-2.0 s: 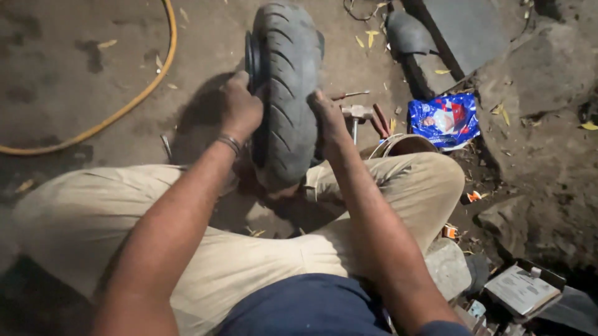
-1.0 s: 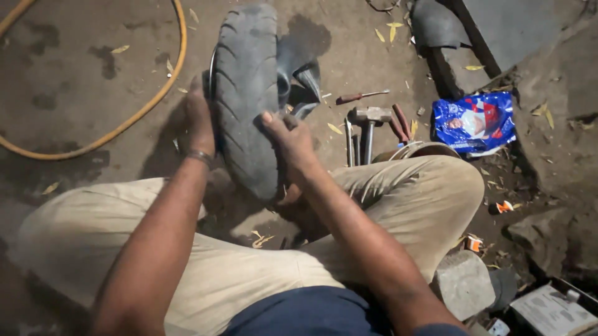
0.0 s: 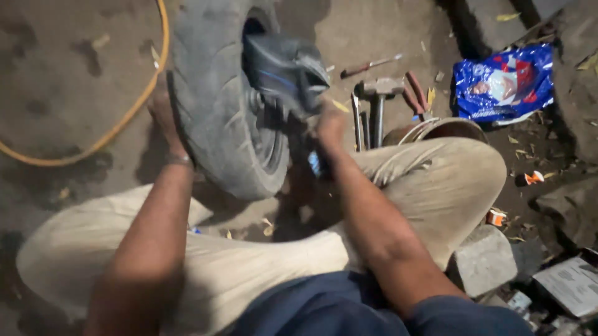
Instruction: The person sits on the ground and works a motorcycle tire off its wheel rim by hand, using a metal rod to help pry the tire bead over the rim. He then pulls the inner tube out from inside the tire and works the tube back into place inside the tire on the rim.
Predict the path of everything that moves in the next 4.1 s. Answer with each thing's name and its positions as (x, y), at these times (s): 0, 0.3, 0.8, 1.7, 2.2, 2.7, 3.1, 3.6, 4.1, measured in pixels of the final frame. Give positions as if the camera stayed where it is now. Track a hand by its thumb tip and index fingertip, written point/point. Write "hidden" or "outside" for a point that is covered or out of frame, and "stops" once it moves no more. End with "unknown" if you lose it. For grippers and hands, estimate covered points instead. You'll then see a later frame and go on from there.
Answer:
motorcycle tire on wheel rim: (230, 93) (231, 79) (231, 80) (238, 82) (250, 78) (261, 88) (258, 88) (257, 87) (254, 86)
black rubber inner tube: (292, 82) (330, 66) (380, 39) (368, 38) stops
left hand: (191, 84)/(185, 89) (179, 57)/(180, 65) (189, 61)/(191, 61) (187, 51)/(203, 61) (196, 50)/(220, 56) (225, 50)/(246, 47) (229, 72)/(243, 64) (217, 67)/(236, 68) (213, 66)/(238, 66)
right hand: (325, 89)/(316, 108) (394, 25)/(382, 47) (323, 86)/(340, 60) (286, 110)/(293, 85) (278, 129)/(291, 94) (284, 126)/(290, 101) (284, 124)/(287, 106) (284, 133)/(284, 113) (277, 129)/(281, 113)

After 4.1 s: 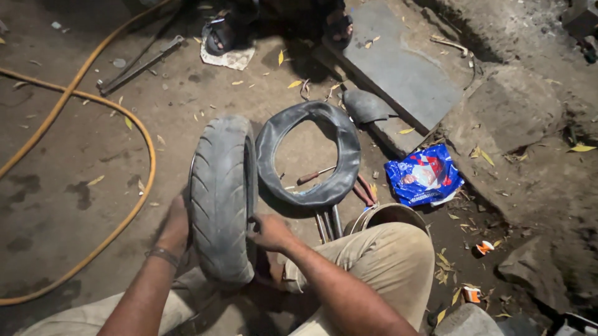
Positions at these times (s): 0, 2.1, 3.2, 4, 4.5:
motorcycle tire on wheel rim: (223, 200) (238, 190) (262, 188) (224, 193) (219, 194)
left hand: (188, 188)/(210, 185) (231, 151)/(233, 152) (219, 173)/(225, 173) (184, 171)/(182, 172) (179, 172)/(178, 171)
right hand: (247, 234)/(250, 219) (231, 217)/(236, 212) (280, 193)/(255, 189) (246, 149)/(223, 145) (232, 176)/(210, 186)

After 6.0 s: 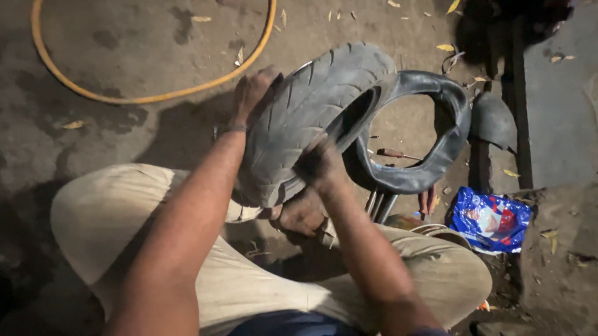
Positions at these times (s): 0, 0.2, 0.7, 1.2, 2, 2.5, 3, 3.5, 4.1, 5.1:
motorcycle tire on wheel rim: (315, 121) (317, 121) (315, 120) (334, 124) (321, 110) (322, 111) (323, 109) (341, 121) (326, 116) (336, 98)
left hand: (278, 76)/(279, 74) (283, 79)/(279, 76) (283, 70)/(283, 68) (322, 84)/(308, 85) (290, 72)/(285, 72) (290, 74)/(285, 74) (293, 73)/(286, 72) (317, 77)/(320, 71) (302, 70)/(293, 69) (303, 58)/(305, 58)
right hand: (320, 137)/(299, 131) (320, 138)/(299, 131) (325, 133)/(293, 123) (359, 145)/(328, 127) (317, 138)/(286, 125) (328, 124)/(301, 122) (350, 114)/(313, 104) (327, 147)/(308, 146) (290, 153)/(293, 163) (335, 113)/(340, 87)

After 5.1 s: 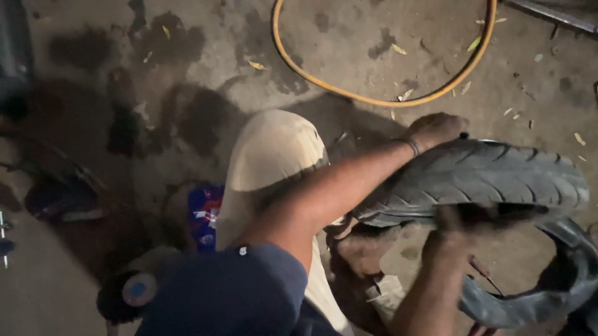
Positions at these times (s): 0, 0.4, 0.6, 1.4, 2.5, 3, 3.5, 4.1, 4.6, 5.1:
motorcycle tire on wheel rim: (477, 183) (478, 183) (472, 186) (440, 199) (441, 187) (433, 181) (439, 184) (437, 184) (439, 201) (437, 182)
left hand: (468, 131)/(466, 131) (468, 131)/(466, 131) (470, 134)/(466, 133) (443, 137)/(444, 135) (442, 129)/(442, 125) (439, 125)/(437, 119) (441, 121)/(443, 117) (445, 128)/(442, 122) (456, 152)/(446, 147) (445, 125)/(435, 119)
right hand: (476, 196)/(490, 177) (533, 211)/(505, 175) (506, 214)/(500, 182) (458, 235)/(421, 189) (376, 205)/(375, 182) (360, 200)/(364, 181) (380, 195)/(383, 174) (448, 205)/(421, 192) (453, 233)/(428, 198) (393, 203)/(376, 182)

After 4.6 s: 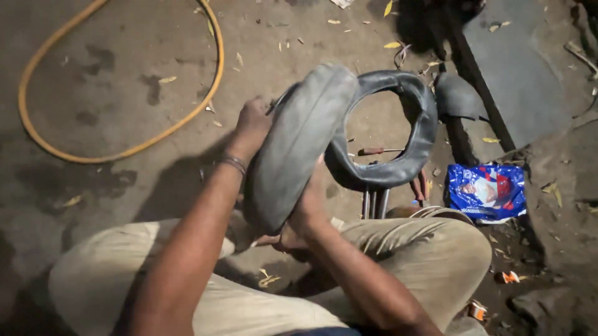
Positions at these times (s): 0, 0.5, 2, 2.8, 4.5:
motorcycle tire on wheel rim: (299, 147) (286, 135) (301, 134) (293, 152) (293, 149)
left hand: (276, 106)/(269, 108) (251, 97)/(242, 99) (254, 92)/(259, 91) (295, 60)/(284, 55) unknown
right hand: (319, 160)/(290, 153) (273, 181)/(254, 177) (307, 159)/(277, 153) (323, 159)/(289, 152) (325, 153)/(292, 142)

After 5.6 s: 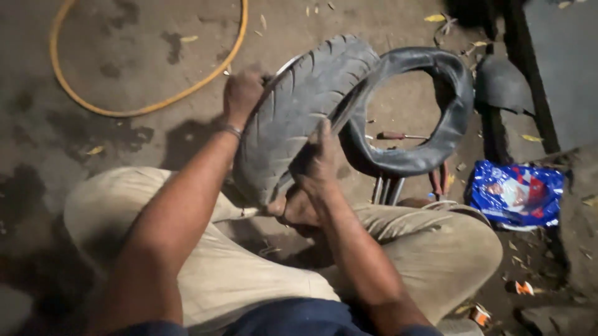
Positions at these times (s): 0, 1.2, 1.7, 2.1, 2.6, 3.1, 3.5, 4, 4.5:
motorcycle tire on wheel rim: (305, 118) (308, 119) (309, 116) (325, 120) (316, 119) (319, 118) (337, 123) (321, 115) (317, 114)
left hand: (274, 75)/(269, 73) (266, 80)/(267, 80) (273, 79)/(269, 80) (294, 88)/(284, 89) (287, 83)/(276, 84) (284, 80)/(276, 82) (301, 90)/(293, 89) (281, 80)/(283, 79) (279, 78)/(278, 79)
right hand: (332, 121)/(298, 112) (330, 135)/(304, 126) (313, 136)/(293, 130) (355, 145)/(311, 128) (346, 131)/(316, 118) (348, 128)/(328, 125) (352, 151)/(324, 141) (352, 122)/(320, 108) (326, 133)/(301, 123)

